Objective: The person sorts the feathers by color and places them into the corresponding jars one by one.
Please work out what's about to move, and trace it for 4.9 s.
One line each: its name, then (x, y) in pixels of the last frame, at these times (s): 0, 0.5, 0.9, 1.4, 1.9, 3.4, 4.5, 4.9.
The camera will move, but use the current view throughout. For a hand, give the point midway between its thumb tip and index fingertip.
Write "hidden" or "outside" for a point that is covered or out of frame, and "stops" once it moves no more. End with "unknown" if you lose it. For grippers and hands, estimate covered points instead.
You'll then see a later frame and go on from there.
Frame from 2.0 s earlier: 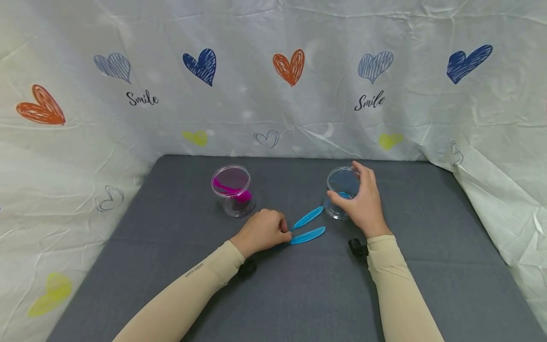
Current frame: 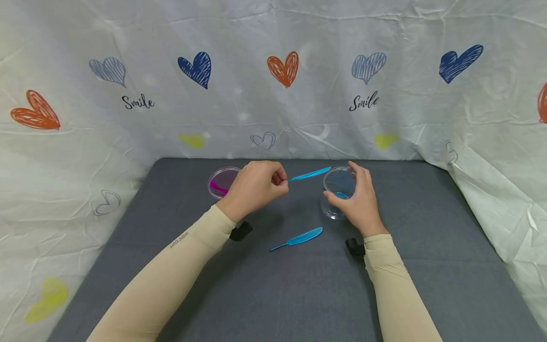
blue feather: (310, 175) (325, 174) (331, 178) (338, 180) (343, 186) hidden hidden hidden
left hand: (267, 184) (281, 180) (287, 180) (299, 181) (307, 183) (266, 209) (257, 238) (257, 243)

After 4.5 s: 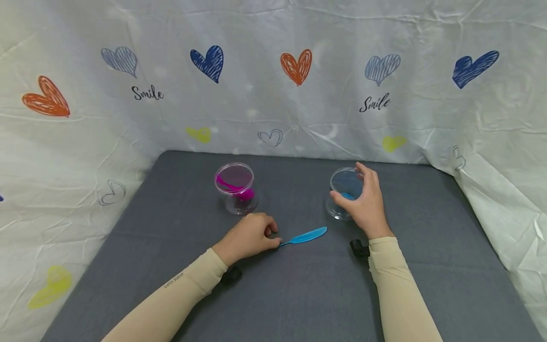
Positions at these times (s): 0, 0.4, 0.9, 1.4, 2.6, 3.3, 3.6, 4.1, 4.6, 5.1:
blue feather: (307, 237) (304, 234) (307, 237) (304, 234) (319, 181) (339, 178) (344, 183) (349, 188) (350, 192) (346, 193)
left hand: (262, 235) (262, 240) (263, 243) (261, 241) (272, 187) (300, 177) (306, 177) (314, 180) (320, 184) (314, 179)

